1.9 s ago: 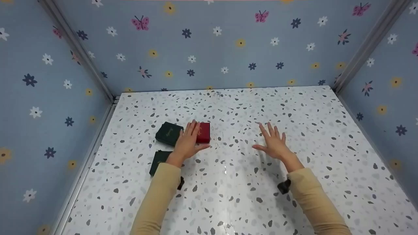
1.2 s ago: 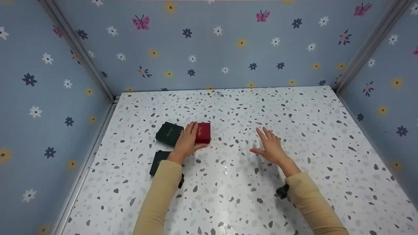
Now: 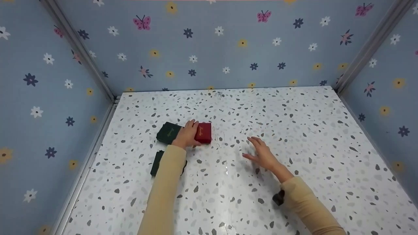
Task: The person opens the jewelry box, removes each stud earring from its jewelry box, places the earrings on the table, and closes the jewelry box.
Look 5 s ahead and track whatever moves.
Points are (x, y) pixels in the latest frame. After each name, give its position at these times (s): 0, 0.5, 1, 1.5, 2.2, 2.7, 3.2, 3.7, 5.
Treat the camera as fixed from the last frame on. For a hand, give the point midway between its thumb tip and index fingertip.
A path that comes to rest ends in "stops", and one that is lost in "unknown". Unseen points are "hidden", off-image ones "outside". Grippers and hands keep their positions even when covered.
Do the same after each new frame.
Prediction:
red jewelry box lid with gold lettering: (202, 132) (202, 132) (203, 132) (203, 132) (207, 136) (211, 140) (219, 147) (226, 154) (235, 163)
red jewelry box base with black lining: (204, 141) (204, 141) (206, 141) (207, 141) (212, 143) (217, 148) (224, 155) (230, 164) (239, 174)
left hand: (195, 129) (197, 130) (197, 129) (198, 130) (201, 134) (206, 139) (215, 145) (221, 152) (230, 161)
right hand: (241, 143) (238, 144) (234, 146) (234, 147) (234, 148) (235, 148) (235, 150) (235, 154) (239, 160)

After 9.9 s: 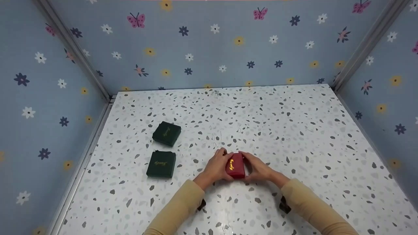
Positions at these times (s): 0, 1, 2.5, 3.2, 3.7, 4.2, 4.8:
red jewelry box lid with gold lettering: (233, 164) (233, 164) (231, 161) (221, 159) (211, 161) (207, 164) (205, 165)
red jewelry box base with black lining: (236, 176) (237, 175) (237, 174) (235, 168) (231, 167) stops
left hand: (229, 163) (229, 162) (227, 160) (217, 158) (208, 160) (203, 162) (202, 164)

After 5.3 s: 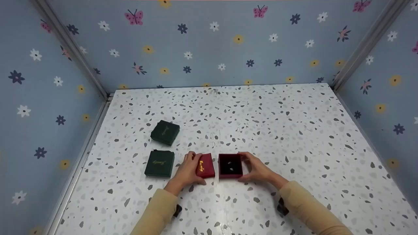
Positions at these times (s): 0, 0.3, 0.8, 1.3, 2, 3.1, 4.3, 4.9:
left hand: (200, 164) (200, 163) (202, 159) (206, 157) (214, 155) (223, 155) (225, 157) (226, 158)

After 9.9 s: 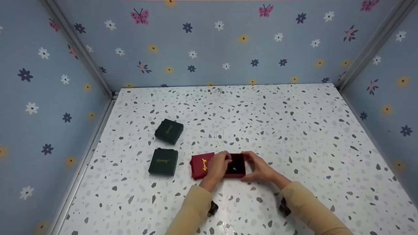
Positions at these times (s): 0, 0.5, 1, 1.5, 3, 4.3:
small silver stud earring: (231, 161) (229, 157) (225, 151) (221, 145) (211, 136) (212, 136)
left hand: (226, 157) (224, 154) (221, 147) (217, 141) (205, 132) (206, 131)

